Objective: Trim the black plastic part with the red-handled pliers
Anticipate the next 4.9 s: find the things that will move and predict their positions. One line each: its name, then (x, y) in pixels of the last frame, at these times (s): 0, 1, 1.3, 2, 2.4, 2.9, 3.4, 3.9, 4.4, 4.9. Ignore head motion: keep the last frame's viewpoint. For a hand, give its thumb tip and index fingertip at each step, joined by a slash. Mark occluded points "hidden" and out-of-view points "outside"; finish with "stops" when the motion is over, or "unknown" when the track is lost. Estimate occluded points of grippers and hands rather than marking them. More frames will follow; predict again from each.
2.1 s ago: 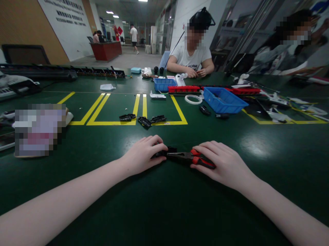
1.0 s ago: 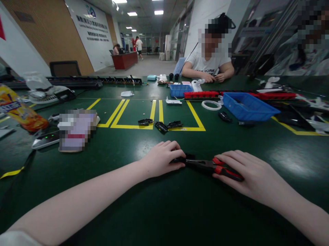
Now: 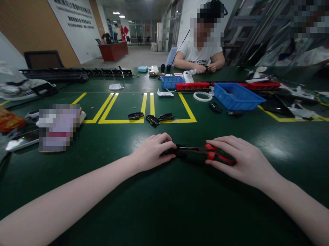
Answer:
right hand: (210, 159)/(206, 144) (211, 161)/(208, 144) (210, 162)/(206, 146) (208, 163)/(206, 150) (208, 158)/(203, 150) (213, 154)/(207, 151) (211, 155)/(204, 151) (214, 154)/(207, 150) (211, 154)/(205, 151) (215, 154)/(208, 149)

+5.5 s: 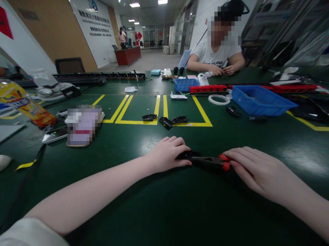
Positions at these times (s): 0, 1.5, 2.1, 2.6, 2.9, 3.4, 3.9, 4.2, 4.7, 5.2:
red-handled pliers: (221, 162) (221, 163) (222, 163) (220, 163) (222, 163) (222, 162) (223, 164) (227, 161) (226, 161) (224, 164)
right hand: (233, 163)/(221, 158) (233, 162)/(222, 157) (234, 162)/(224, 157) (232, 162)/(222, 157) (234, 161)/(224, 156) (233, 163)/(224, 156) (226, 170)/(225, 154) (229, 168)/(228, 152) (229, 169)/(227, 154) (228, 171)/(225, 156)

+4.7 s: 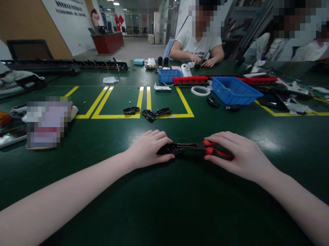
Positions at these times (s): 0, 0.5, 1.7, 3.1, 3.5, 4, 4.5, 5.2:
red-handled pliers: (205, 148) (203, 151) stops

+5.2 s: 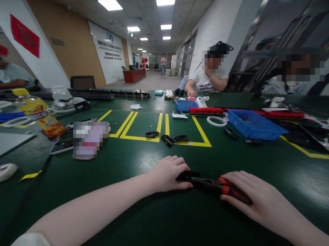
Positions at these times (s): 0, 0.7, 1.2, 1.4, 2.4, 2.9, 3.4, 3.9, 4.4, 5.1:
red-handled pliers: (221, 187) (217, 185) (220, 186) (220, 186) (219, 187) (218, 186) (223, 178) (218, 173) (215, 176) (216, 182)
black plastic part: (188, 176) (186, 176) (186, 176) (186, 176) (186, 177) (186, 177) (184, 176) (181, 177) stops
left hand: (191, 188)/(189, 172) (190, 186)/(188, 172) (189, 186)/(188, 172) (189, 186)/(188, 172) (188, 186)/(187, 172) (188, 186)/(188, 173) (186, 184)/(185, 172) (183, 183)/(183, 172) stops
right hand: (223, 196)/(219, 180) (222, 194)/(218, 179) (223, 194)/(220, 179) (224, 194)/(220, 178) (223, 195)/(219, 178) (223, 195)/(218, 177) (228, 186)/(225, 169) (231, 181)/(218, 173) (218, 186)/(215, 163) (217, 190)/(216, 175)

